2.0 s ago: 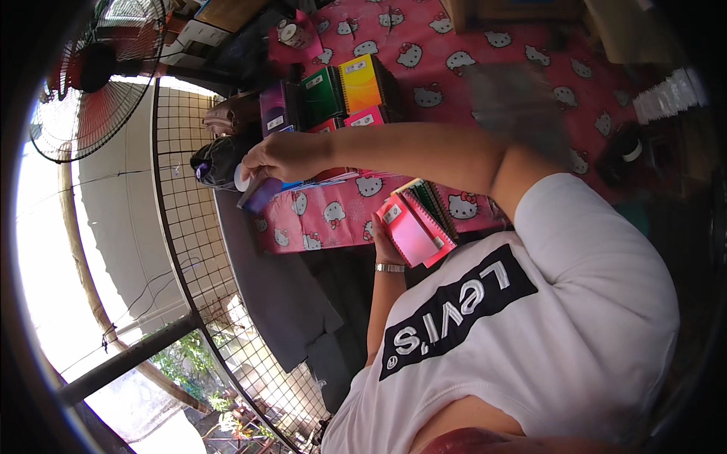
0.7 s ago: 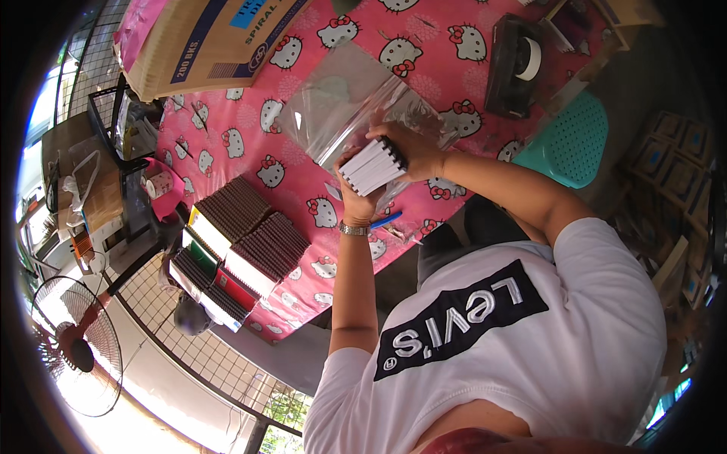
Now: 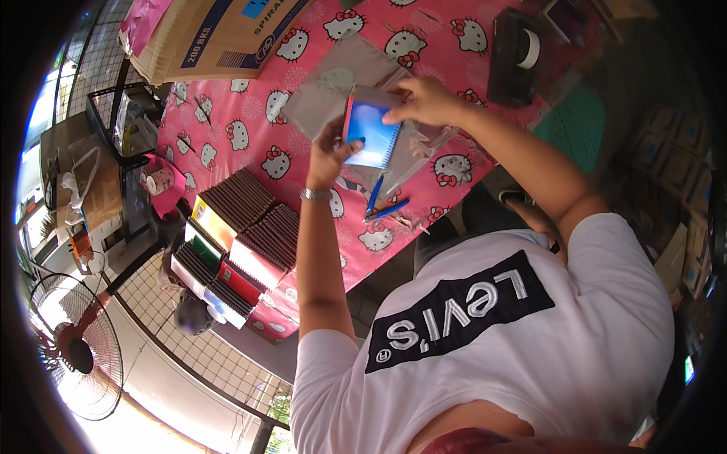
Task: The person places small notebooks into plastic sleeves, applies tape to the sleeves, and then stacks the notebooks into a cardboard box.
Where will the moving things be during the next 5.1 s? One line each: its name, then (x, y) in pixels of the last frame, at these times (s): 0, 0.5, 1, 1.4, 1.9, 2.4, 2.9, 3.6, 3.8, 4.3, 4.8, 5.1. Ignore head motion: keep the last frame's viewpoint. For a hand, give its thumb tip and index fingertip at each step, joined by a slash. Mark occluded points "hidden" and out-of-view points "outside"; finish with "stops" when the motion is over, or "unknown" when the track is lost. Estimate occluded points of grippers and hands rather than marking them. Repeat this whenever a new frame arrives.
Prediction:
bundle of small spiral notebooks with blue cover: (370, 128) (368, 116) (366, 111) (366, 110) (366, 110) (366, 110) (366, 112) (362, 109) (352, 124) (363, 112) (366, 104) (363, 100)
left hand: (363, 140)/(351, 119) (344, 110)/(337, 102) (346, 119)/(345, 116) (373, 201)/(365, 197) (360, 160)/(350, 152) (410, 142)/(382, 114) (408, 146)/(384, 117) (357, 114)/(338, 91) (302, 127)/(298, 123) (357, 120)/(345, 110) (353, 112)/(352, 113) (359, 115)/(355, 118)
right hand: (389, 122)/(391, 103) (387, 105)/(396, 87) (388, 81)/(393, 87) (398, 172)/(399, 167) (373, 153)/(364, 141) (365, 79)/(367, 78) (343, 70)/(351, 67) (364, 120)/(363, 115) (356, 117)/(352, 113) (371, 91)/(367, 87) (376, 166)/(363, 134) (377, 154)/(371, 125)

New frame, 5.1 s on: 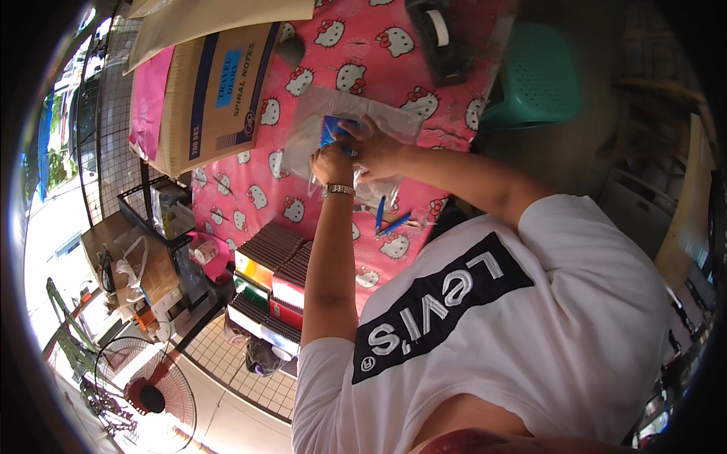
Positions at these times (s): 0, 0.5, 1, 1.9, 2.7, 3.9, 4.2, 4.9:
bundle of small spiral notebooks with blue cover: (338, 135) (337, 141) (341, 145) (340, 144) (376, 168) (370, 155) (371, 159) (364, 176)
clear plastic sleeve: (341, 135) (340, 141) (340, 145) (339, 144) (370, 163) (370, 155) (371, 159) (363, 177)
left hand: (341, 148)/(339, 152) (351, 157)/(332, 145) (355, 155)/(346, 150) (368, 154)/(337, 147) (359, 169)/(353, 158) (364, 173)/(348, 158) (365, 171)/(352, 157) (398, 200)/(401, 194)
right hand: (365, 174)/(350, 153) (463, 81)/(460, 84) (348, 141)/(347, 133) (351, 141)/(333, 130) (370, 158)/(360, 153) (459, 73)/(456, 76) (394, 125)/(396, 124) (374, 189)/(333, 175)

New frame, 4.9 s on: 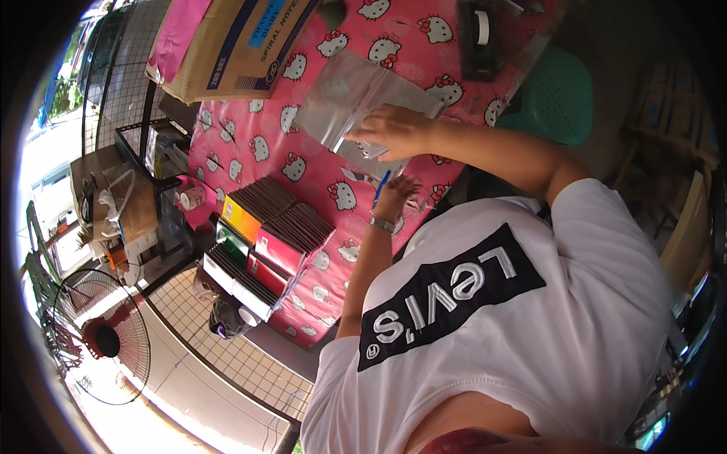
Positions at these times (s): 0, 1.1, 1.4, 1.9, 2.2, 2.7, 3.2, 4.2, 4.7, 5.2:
bundle of small spiral notebooks with blue cover: (379, 141) (400, 137) (399, 137) (397, 139) (399, 127) (398, 124) (401, 124) outside hidden hidden
clear plastic sleeve: (379, 141) (398, 133) (397, 134) (396, 137) (399, 127) (398, 124) (401, 124) outside hidden hidden
left hand: (403, 177)/(406, 171) (384, 138)/(389, 124) (391, 134)/(389, 124) (395, 145)/(391, 137) (392, 139)/(383, 135) (388, 138)/(380, 122) (390, 135)/(383, 121) (392, 158)/(390, 142) (219, 299)/(217, 299) (228, 271)/(225, 273)
right hand: (386, 156)/(351, 131) (408, 129)/(393, 116) (408, 129)/(398, 118) (403, 135)/(407, 128) (450, 75)/(454, 75) (482, 96)/(482, 101) (394, 123)/(397, 100) outside (270, 190)/(258, 187) (224, 221)/(226, 210)

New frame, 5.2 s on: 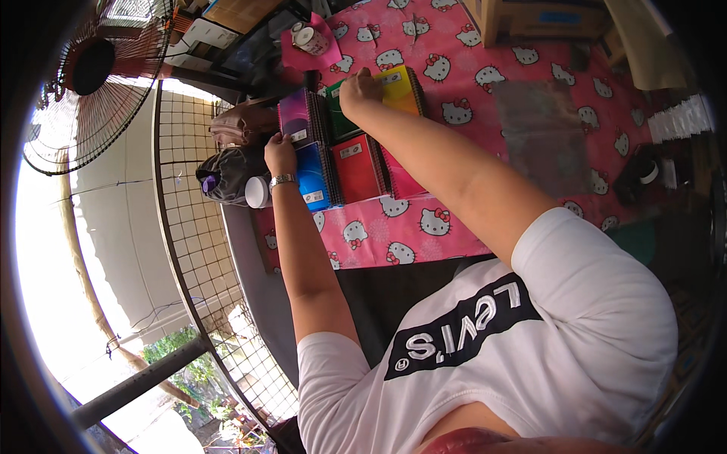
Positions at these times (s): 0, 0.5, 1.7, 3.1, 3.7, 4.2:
bundle of small spiral notebooks with blue cover: hidden (298, 95) (384, 239) (511, 194) (536, 163) (531, 160)
left hand: (288, 131)/(279, 130) (294, 115)/(291, 107) (363, 250)/(375, 229) (510, 202)/(500, 184) (530, 180)/(527, 150) (518, 178)/(525, 156)
right hand: (348, 84)/(359, 78) (378, 82)/(405, 56) (364, 194)/(356, 148) (519, 200)/(522, 153) (542, 176)/(550, 143) (554, 171)/(554, 140)

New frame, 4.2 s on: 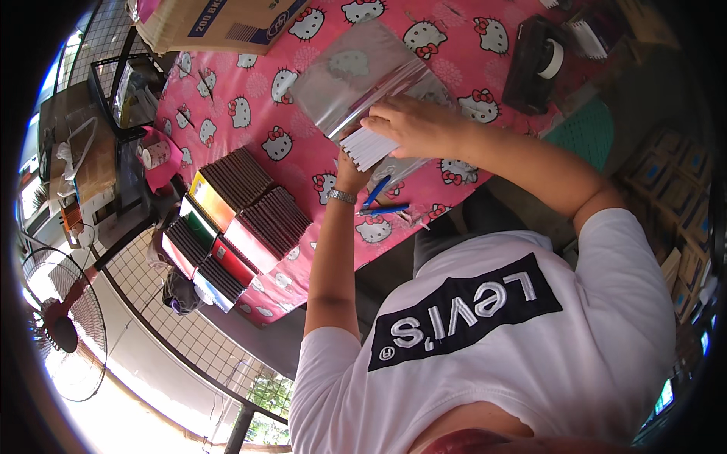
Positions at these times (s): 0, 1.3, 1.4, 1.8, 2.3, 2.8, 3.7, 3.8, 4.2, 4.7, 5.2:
bundle of small spiral notebooks with blue cover: (370, 144) (367, 97) (367, 97) (367, 98) (367, 98) (361, 107) (370, 84) (368, 84) (367, 86) (367, 91) (363, 96)
clear plastic sleeve: (366, 91) (376, 98) (375, 103) (376, 100) (370, 99) (361, 105) (372, 85) (371, 85) (370, 87) (369, 92) (363, 96)
left hand: (380, 157)/(373, 131) (381, 159)/(373, 153) (365, 154)/(359, 147) (415, 133)/(396, 103) (414, 132)/(391, 101) (345, 106)/(333, 84) (355, 95)/(352, 97) (353, 94)/(349, 97) (375, 106)/(354, 88) (375, 116)/(358, 92) (379, 119)/(364, 102)
right hand: (395, 148)/(369, 118) (391, 160)/(382, 145) (391, 141)/(383, 126) (394, 78)/(386, 67) (335, 54)/(335, 52) (363, 88)/(359, 86) (365, 141)/(362, 100) (365, 140)/(363, 100) (541, 98)/(536, 99) (439, 89)/(441, 89) (373, 94)/(370, 80)

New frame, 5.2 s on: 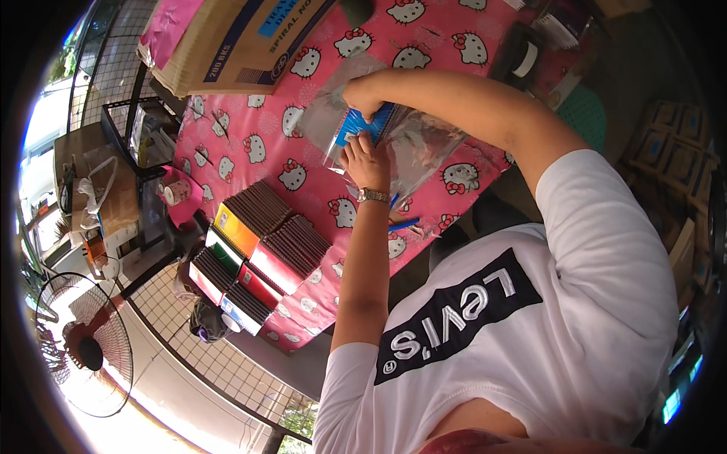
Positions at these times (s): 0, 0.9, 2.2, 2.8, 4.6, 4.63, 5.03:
bundle of small spiral notebooks with blue cover: (363, 124) (401, 144) (404, 159) (398, 126) (413, 183) (410, 182) (404, 175)
clear plastic sleeve: (363, 124) (401, 144) (404, 152) (399, 127) (413, 183) (410, 183) (403, 169)
left hand: (381, 143)/(366, 129) (352, 149)/(365, 136) (392, 160)/(392, 149) (390, 142)/(377, 128) (388, 182)/(386, 162) (381, 179)/(384, 163) (393, 173)/(395, 157)
right hand: (372, 120)/(368, 108) (440, 123)/(423, 124) (412, 159)/(417, 148) (505, 89)/(504, 95) (426, 181)/(424, 150) (429, 178)/(425, 153) (417, 168)/(408, 156)

